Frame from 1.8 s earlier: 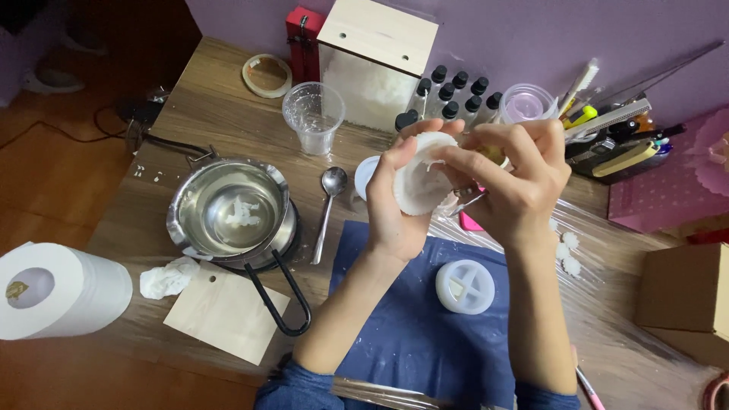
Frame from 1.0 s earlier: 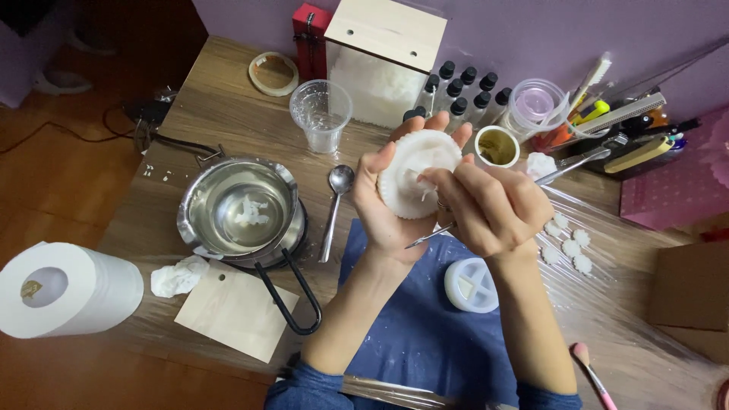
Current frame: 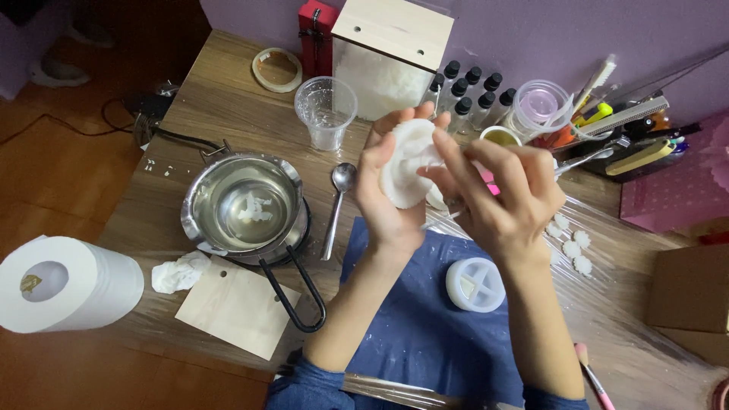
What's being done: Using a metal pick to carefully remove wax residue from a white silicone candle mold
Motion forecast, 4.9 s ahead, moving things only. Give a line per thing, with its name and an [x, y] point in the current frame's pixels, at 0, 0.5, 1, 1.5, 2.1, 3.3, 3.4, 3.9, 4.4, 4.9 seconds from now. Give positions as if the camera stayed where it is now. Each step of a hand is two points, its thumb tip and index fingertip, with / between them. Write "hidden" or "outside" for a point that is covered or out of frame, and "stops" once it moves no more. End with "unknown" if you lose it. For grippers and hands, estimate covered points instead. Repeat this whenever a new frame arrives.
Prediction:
white fluted candle mold: [411, 163] [419, 173] [379, 156] [425, 174] [413, 179] [412, 177] [411, 176] [355, 151] [354, 133] [362, 129]
double-ended metal pick: [513, 188] [506, 194] [522, 213] [518, 188] [506, 199] [507, 191] [497, 186] [488, 205] [299, 173] [381, 189]
left hand: [389, 143]/[406, 117] [402, 154]/[415, 128] [345, 141]/[359, 111] [416, 155]/[430, 132] [385, 164]/[400, 143] [379, 164]/[398, 135] [379, 163]/[396, 138] [316, 141]/[346, 119] [318, 115]/[350, 93] [324, 120]/[347, 102]
right hand: [424, 166]/[442, 135] [445, 167]/[434, 175] [458, 206]/[444, 186] [447, 157]/[446, 150] [447, 160]/[440, 172] [455, 157]/[439, 156] [454, 156]/[435, 151] [437, 196]/[429, 190] [247, 205]/[248, 183] [322, 188]/[306, 171]

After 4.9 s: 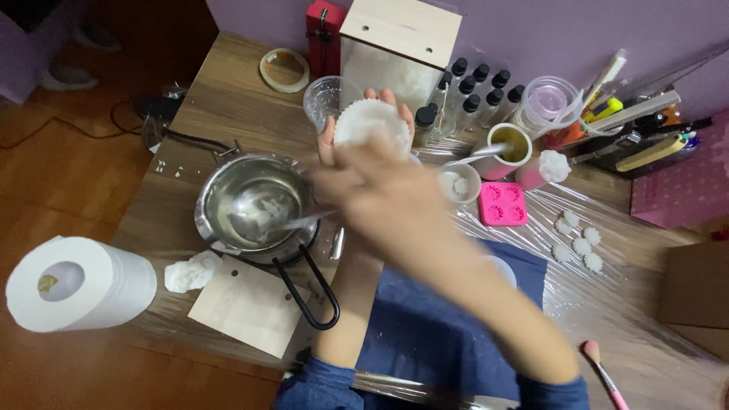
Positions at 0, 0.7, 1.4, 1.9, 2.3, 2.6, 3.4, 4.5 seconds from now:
white fluted candle mold: [371, 130] [382, 133] [394, 155] [397, 168] [383, 166] [347, 143] [340, 156] [499, 184]
double-ended metal pick: [393, 190] [322, 210] [480, 185] [488, 184] [475, 184] [434, 206] hidden [556, 257]
left hand: [333, 122]/[356, 102] [341, 115]/[369, 99] [350, 153]/[384, 98] [354, 177]/[387, 125] [332, 171]/[369, 118] [303, 140]/[324, 98] [304, 142]/[318, 119] [446, 162]/[506, 130]
right hand: [333, 190]/[317, 173] [282, 207]/[284, 223] [421, 151]/[431, 126] [416, 151]/[424, 148] [415, 151]/[423, 159] [383, 179]/[385, 175] [460, 187]/[478, 159] [522, 236]/[519, 235]

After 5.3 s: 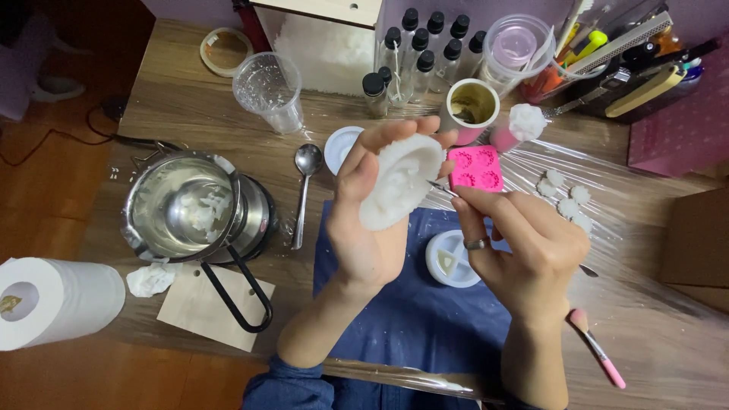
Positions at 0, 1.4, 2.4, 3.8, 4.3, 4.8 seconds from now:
white fluted candle mold: [401, 181] [383, 193] [377, 199] [400, 187] [387, 192] [381, 191]
double-ended metal pick: [513, 228] [474, 240] [469, 248] [491, 247] [475, 247] [471, 249]
left hand: [371, 158]/[414, 131] [354, 190]/[392, 152] [334, 211]/[373, 165] [363, 183]/[408, 143] [341, 192]/[387, 156] [330, 192]/[378, 154]
right hand: [466, 191]/[461, 195] [428, 209]/[437, 219] [419, 222]/[428, 227] [444, 207]/[449, 217] [429, 214]/[438, 224] [423, 215]/[432, 222]

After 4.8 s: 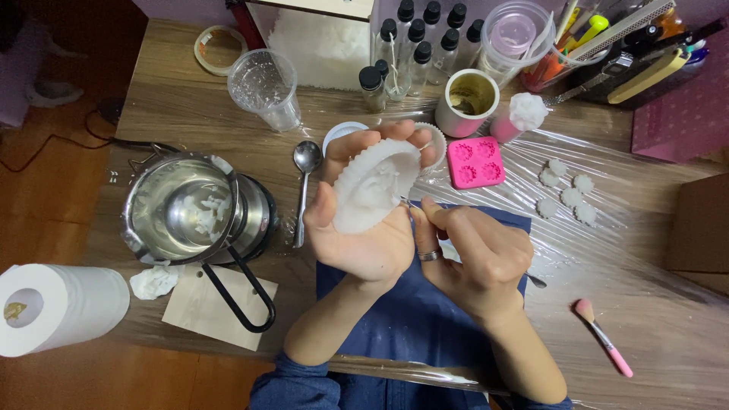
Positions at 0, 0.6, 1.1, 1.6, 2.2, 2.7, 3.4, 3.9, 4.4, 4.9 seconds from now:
white fluted candle mold: [376, 186] [428, 163] [424, 165] [407, 174] [400, 177] [392, 176] [390, 180] [385, 156] [349, 110] [345, 103]
double-ended metal pick: [470, 241] [538, 226] [541, 226] [516, 232] [505, 231] [497, 232] [485, 246] [477, 234] [229, 213] [446, 211]
left hand: [324, 188]/[372, 147] [371, 160]/[376, 61] [383, 142]/[433, 81] [372, 149]/[428, 125] [360, 161]/[414, 132] [349, 162]/[404, 132] [333, 167]/[395, 133] [334, 132]/[380, 101] [300, 92]/[338, 52] [281, 98]/[334, 36]
right hand: [421, 208]/[430, 215] [482, 188]/[480, 195] [485, 180]/[487, 197] [463, 188]/[470, 204] [459, 191]/[461, 205] [448, 195]/[454, 205] [425, 220]/[424, 220] [433, 217]/[405, 208] [181, 211]/[143, 186] [379, 193]/[391, 185]

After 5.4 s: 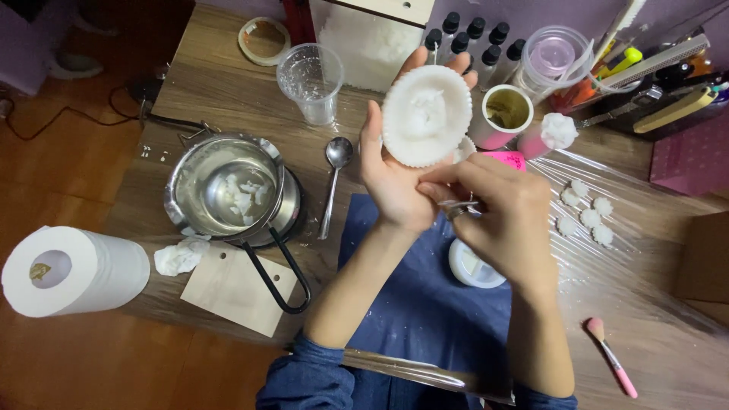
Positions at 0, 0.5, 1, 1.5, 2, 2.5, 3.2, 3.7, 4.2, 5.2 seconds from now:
white fluted candle mold: [426, 116] [379, 92] [435, 129] [479, 162] [459, 161] [448, 166] [436, 165] [431, 167] [430, 168] [449, 139]
double-ended metal pick: [490, 205] [272, 192] [541, 214] [560, 209] [542, 223] [529, 227] [519, 230] [516, 230] [517, 232] [589, 222]
left hand: [369, 105]/[422, 54] [334, 96]/[360, 30] [385, 106]/[452, 66] [452, 144]/[500, 111] [431, 146]/[479, 113] [408, 153]/[460, 120] [388, 158]/[444, 119] [380, 161]/[437, 119] [376, 165]/[437, 123] [394, 138]/[430, 72]
right hand: [435, 192]/[423, 183] [253, 199]/[245, 197] [508, 174]/[501, 181] [512, 173]/[507, 173] [489, 182]/[494, 198] [481, 189]/[483, 203] [469, 195]/[471, 202] [466, 198]/[466, 201] [466, 200]/[467, 209] [539, 182]/[539, 183]

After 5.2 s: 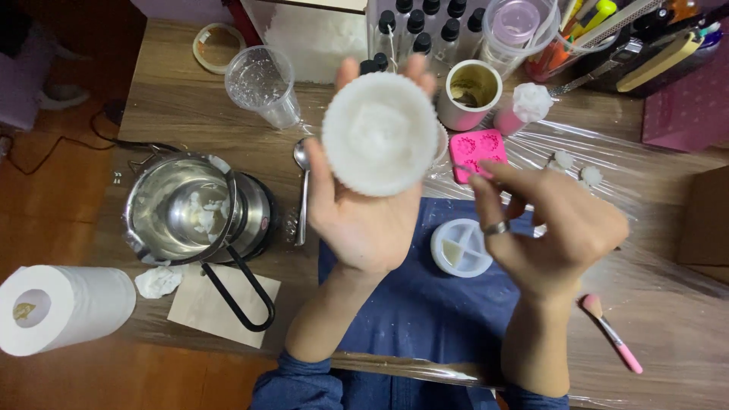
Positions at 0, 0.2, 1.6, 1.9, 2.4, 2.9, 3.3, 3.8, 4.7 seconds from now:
white fluted candle mold: [379, 134] [400, 152] [388, 180] [382, 175] [372, 183] [394, 186] [380, 186] [368, 187] [350, 185]
double-ended metal pick: [535, 207] [536, 205] [518, 212] [508, 221] [496, 228] [517, 215] [504, 225] [493, 232] [469, 240]
left hand: [310, 144]/[353, 63] [326, 145]/[394, 76] [342, 165]/[399, 125] [335, 160]/[393, 123] [319, 175]/[378, 134] [342, 175]/[401, 136] [328, 176]/[387, 137] [312, 178]/[373, 137] [282, 188]/[343, 135]
right hand: [480, 169]/[480, 169] [484, 164]/[481, 175] [460, 171]/[467, 192] [451, 175]/[455, 206] [428, 195]/[438, 214] [457, 175]/[460, 187] [441, 187]/[449, 210] [429, 193]/[437, 221] [416, 215]/[421, 244]

